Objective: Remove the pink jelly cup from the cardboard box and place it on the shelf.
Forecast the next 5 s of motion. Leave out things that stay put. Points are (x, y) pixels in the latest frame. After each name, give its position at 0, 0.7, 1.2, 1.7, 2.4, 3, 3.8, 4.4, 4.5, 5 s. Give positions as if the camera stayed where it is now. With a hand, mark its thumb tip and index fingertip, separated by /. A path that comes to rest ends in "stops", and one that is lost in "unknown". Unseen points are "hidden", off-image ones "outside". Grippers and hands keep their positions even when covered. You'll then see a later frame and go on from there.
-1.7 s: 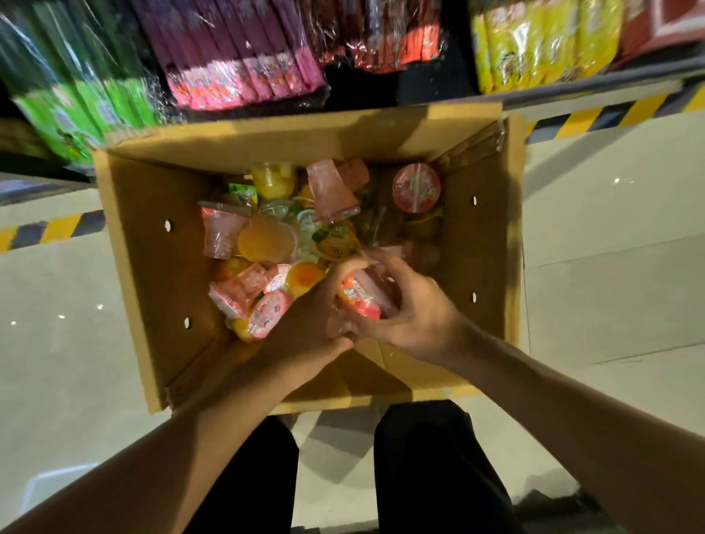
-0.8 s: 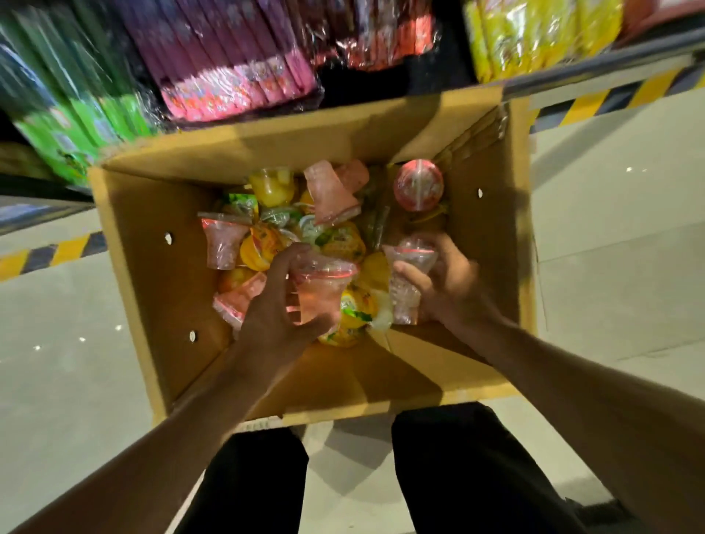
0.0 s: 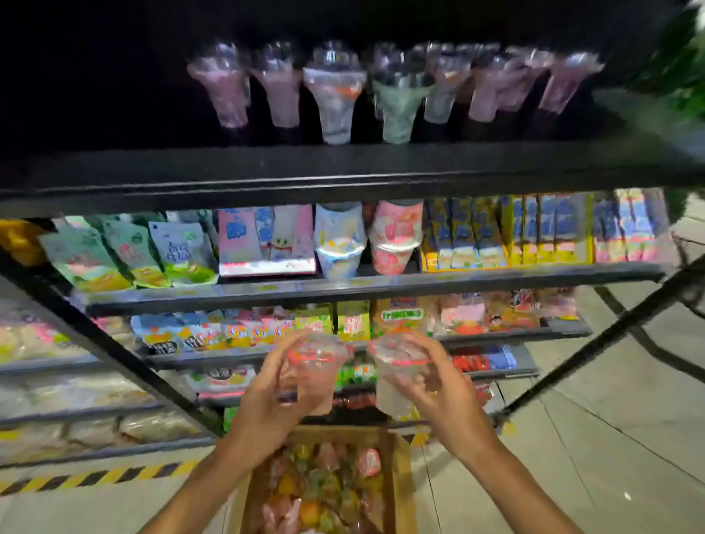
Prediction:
pink jelly cup with red lid: (316, 371) (179, 140) (203, 129) (216, 121) (218, 120) (216, 127) stops
pale clear jelly cup with red rim: (397, 372) (279, 138) (273, 132) (283, 122) stops
left hand: (329, 391)/(309, 338) (186, 162)/(144, 85) (209, 143)/(179, 87) (220, 140)/(191, 82) (223, 140)/(190, 89) (170, 262)/(172, 226) outside/(294, 515) outside/(305, 517) outside/(308, 520) outside/(311, 525)
right hand: (391, 377)/(400, 341) (259, 148)/(278, 85) (250, 130)/(271, 91) (272, 134)/(299, 95) (275, 138)/(294, 111) (280, 268)/(274, 251) outside (353, 530)/(357, 526) (354, 532)/(356, 530) (352, 531)/(365, 520)

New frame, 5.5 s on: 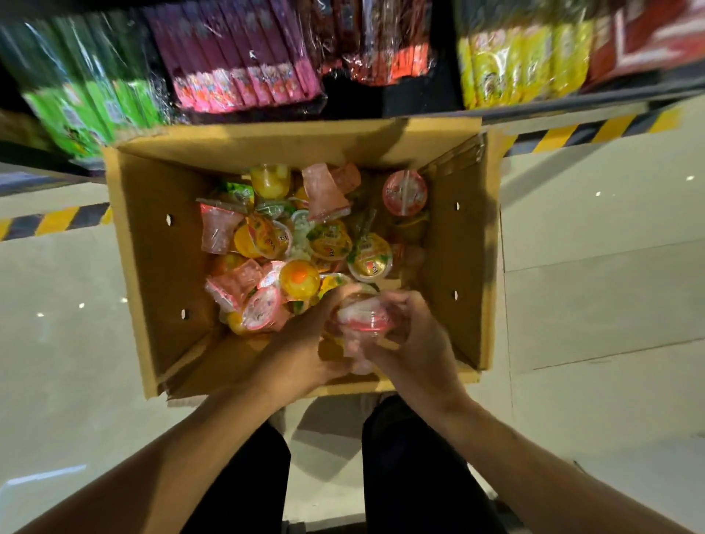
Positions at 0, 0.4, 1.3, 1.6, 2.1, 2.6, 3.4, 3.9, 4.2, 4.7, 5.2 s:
pink jelly cup with red lid: (363, 328) (323, 305) (317, 294) (287, 341) hidden hidden hidden hidden hidden hidden hidden
pink jelly cup with red lid: hidden hidden (401, 295) (474, 333) hidden hidden hidden hidden hidden hidden hidden
left hand: (369, 367)/(359, 286) (336, 336)/(318, 277) (324, 328)/(321, 265) (330, 422)/(290, 269) unknown
right hand: (351, 341)/(381, 299) (371, 318)/(389, 300) (396, 292)/(414, 283) (460, 349)/(487, 290) unknown

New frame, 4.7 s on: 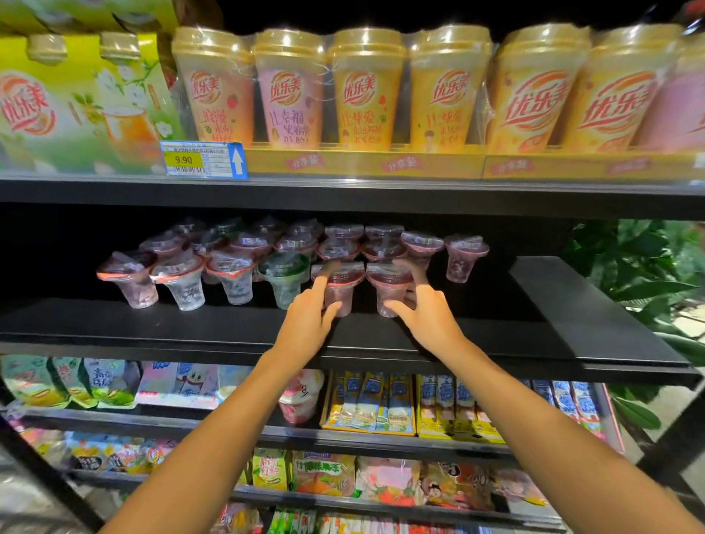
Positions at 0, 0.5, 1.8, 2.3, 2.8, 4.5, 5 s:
left hand: (338, 302)/(329, 281) (335, 322)/(323, 267) outside outside outside outside outside
right hand: (386, 303)/(397, 265) (392, 316)/(413, 266) outside unknown

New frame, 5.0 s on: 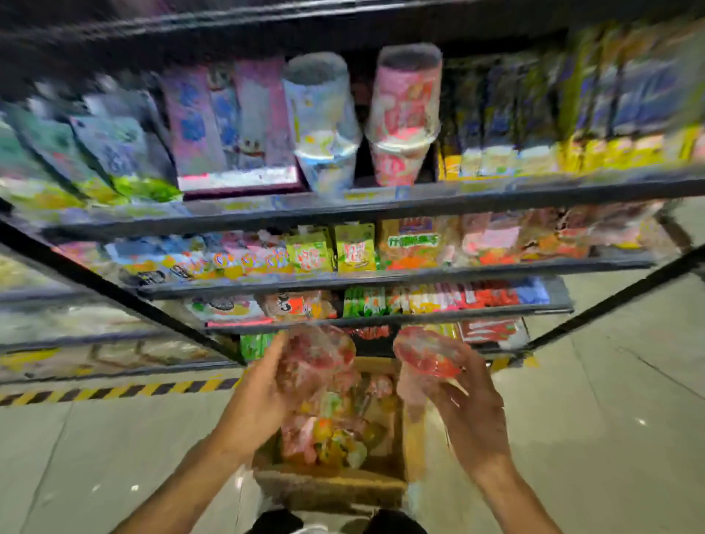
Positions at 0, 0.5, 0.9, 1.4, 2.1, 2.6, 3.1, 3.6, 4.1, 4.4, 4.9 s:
pink jelly cup with red lid: (314, 357) (296, 332) (353, 178) outside outside outside outside outside outside stops
pink jelly cup with red lid: (424, 362) (430, 353) (568, 198) outside outside outside outside outside outside stops
left hand: (331, 388)/(319, 343) (308, 375)/(269, 300) (370, 245)/(311, 74) outside outside outside outside outside outside outside (477, 313)/(439, 251)
right hand: (424, 386)/(436, 352) (429, 387)/(450, 319) (592, 251)/(663, 110) outside outside outside outside outside outside outside (605, 271)/(561, 203)

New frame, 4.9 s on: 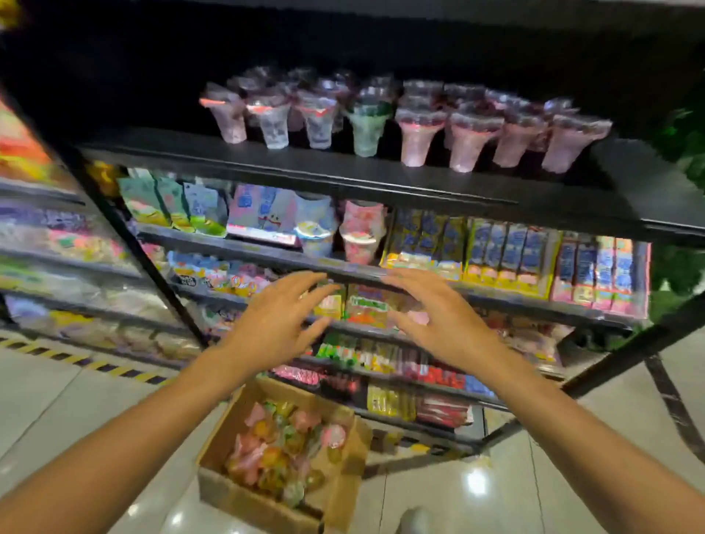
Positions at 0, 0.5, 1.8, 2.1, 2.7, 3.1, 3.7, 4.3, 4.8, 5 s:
pink jelly cup with red lid: (257, 415) (257, 415) (257, 415) (257, 415) (262, 405) (266, 397) (242, 331) (328, 284) (469, 194) (522, 167)
pink jelly cup with pink and white lid: (305, 421) (305, 421) hidden hidden hidden (290, 415) (274, 359) (391, 313) (546, 240) (591, 196)
left hand: (328, 318)/(329, 289) (210, 451)/(225, 422) (266, 438)/(273, 430) (261, 432)/(264, 410) unknown
right hand: (388, 314)/(383, 280) (311, 432)/(315, 411) unknown

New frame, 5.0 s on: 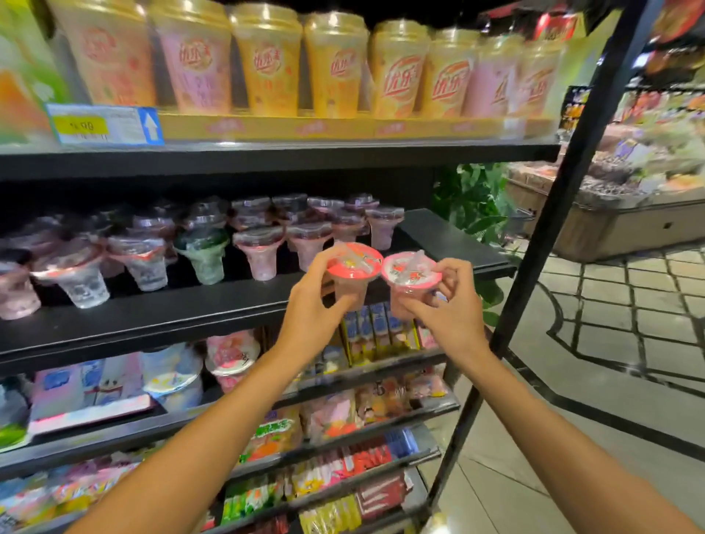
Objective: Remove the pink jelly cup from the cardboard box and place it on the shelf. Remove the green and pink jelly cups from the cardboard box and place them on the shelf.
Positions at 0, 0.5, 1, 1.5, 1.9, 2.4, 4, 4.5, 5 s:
pink jelly cup with red lid: (352, 274) (361, 254) (358, 253) (354, 253) (352, 253) (352, 253) hidden hidden hidden
pink jelly cup with pink and white lid: (410, 282) (401, 252) (400, 248) (399, 248) (397, 246) (397, 246) hidden hidden hidden
left hand: (353, 296)/(349, 251) (368, 265)/(363, 234) (365, 261)/(359, 230) (363, 261)/(357, 231) (366, 270)/(354, 224) (287, 340)/(285, 322) outside outside outside
right hand: (400, 303)/(432, 273) (400, 263)/(421, 237) (398, 254)/(418, 230) (398, 254)/(417, 231) (400, 263)/(419, 223) (370, 309)/(363, 285) outside unknown

